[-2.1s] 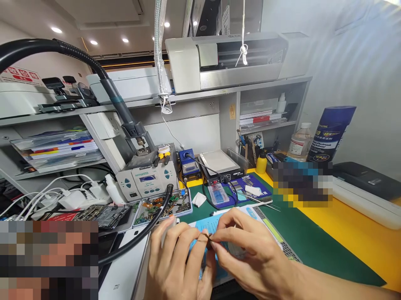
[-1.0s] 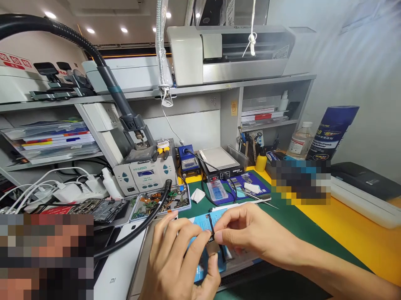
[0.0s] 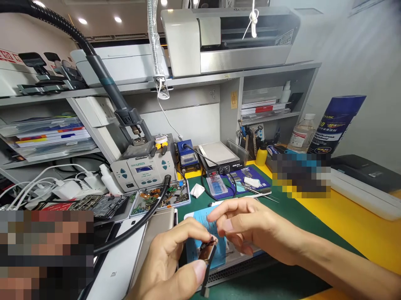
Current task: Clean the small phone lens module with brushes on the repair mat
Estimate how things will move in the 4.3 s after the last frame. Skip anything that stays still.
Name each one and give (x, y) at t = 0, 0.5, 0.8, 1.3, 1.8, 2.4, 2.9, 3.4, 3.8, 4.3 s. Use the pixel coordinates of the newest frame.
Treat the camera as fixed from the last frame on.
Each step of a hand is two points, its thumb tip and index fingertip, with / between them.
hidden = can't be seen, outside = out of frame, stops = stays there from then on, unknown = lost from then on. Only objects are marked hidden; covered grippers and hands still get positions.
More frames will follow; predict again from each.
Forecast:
small phone lens module with flex cables: (207, 252) (205, 266) (206, 270) (207, 282) (210, 282) (213, 290) (209, 263) (212, 259) (213, 259) (216, 267)
left hand: (203, 262)/(213, 250) (192, 278)/(214, 264) (194, 286)/(218, 269) outside/(217, 283) outside/(225, 278) outside/(215, 284) (202, 264)/(209, 252) (201, 259)/(208, 253) (202, 261)/(210, 251) (206, 262)/(214, 254)
right hand: (223, 227)/(210, 222) (222, 274)/(211, 263) (222, 280)/(211, 268) (224, 286)/(211, 279) (225, 287)/(217, 282) (227, 278)/(221, 283) (216, 251)/(218, 264) (216, 250)/(219, 263) (219, 251)/(220, 263) (217, 257)/(229, 275)

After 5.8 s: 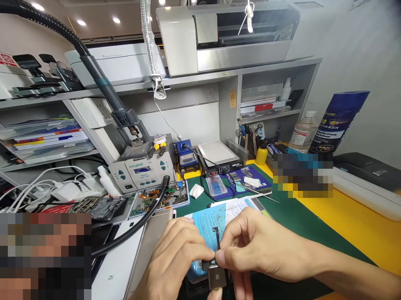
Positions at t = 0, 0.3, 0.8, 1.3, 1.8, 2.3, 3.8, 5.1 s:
small phone lens module with flex cables: (216, 274) (215, 272) (217, 274) (218, 277) (214, 273) (211, 270) (214, 268) (216, 263)
left hand: (207, 274)/(213, 263) (207, 275)/(212, 260) (210, 281)/(215, 262) (216, 288)/(215, 266) (207, 283)/(211, 261) (206, 282)/(210, 256) (210, 264)/(215, 252) (212, 269)/(211, 245)
right hand: (217, 265)/(235, 281) (220, 263)/(234, 283) (230, 271)/(236, 280) (212, 265)/(238, 278) (219, 258)/(236, 284) (220, 247)/(227, 268) (222, 248)/(229, 249) (219, 239)/(228, 257)

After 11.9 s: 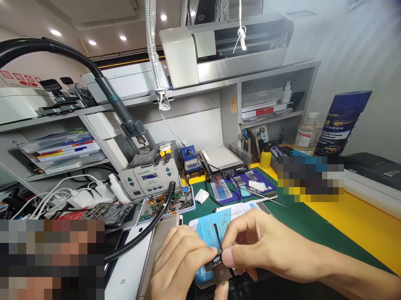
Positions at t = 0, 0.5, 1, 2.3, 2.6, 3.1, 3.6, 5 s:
small phone lens module with flex cables: (220, 270) (223, 271) (226, 281) (230, 288) (229, 290) (229, 290) (230, 291) (199, 240)
right hand: (223, 268)/(228, 269) (224, 253)/(226, 256) (227, 258)/(227, 254) (232, 252)/(232, 251) (234, 252)/(235, 252) (233, 242)/(237, 249) (234, 245)/(237, 248) (226, 237)/(233, 245)

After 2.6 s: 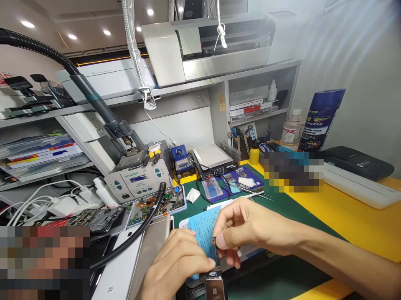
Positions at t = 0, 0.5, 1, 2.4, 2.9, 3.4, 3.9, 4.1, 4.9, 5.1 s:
small phone lens module with flex cables: (214, 287) (215, 286) (216, 288) (186, 240) (197, 244) (197, 250) (198, 258) (198, 260) (211, 216) (210, 221)
left hand: (205, 275)/(215, 272) (206, 281)/(216, 271) (208, 284)/(215, 271) (187, 246)/(192, 229) (192, 240)/(203, 250) (190, 240)/(204, 256) (192, 254)/(204, 261) (194, 256)/(202, 264) (206, 223)/(210, 211) (207, 224)/(212, 213)
right hand: (219, 250)/(220, 249) (219, 240)/(223, 246) (220, 242)/(223, 245) (212, 235)/(220, 242) (206, 244)/(201, 252) (203, 253)/(209, 257) (204, 258)/(207, 263) (203, 264)/(204, 265) (239, 161)/(238, 162) (239, 173)/(239, 170)

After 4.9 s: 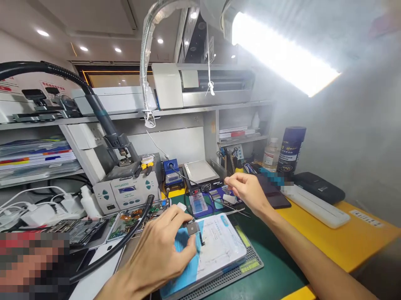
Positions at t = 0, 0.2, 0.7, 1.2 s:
small phone lens module with flex cables: (192, 228) (191, 234) (189, 236) (188, 239)
small thin cleaning brush: hidden hidden (224, 203) (227, 187)
left hand: (188, 236)/(193, 224) (189, 237)/(194, 227) (186, 243)/(189, 230) (185, 242)/(189, 233)
right hand: (222, 179)/(222, 180) (222, 190)/(223, 187) (227, 204)/(227, 199) (225, 189)/(227, 185)

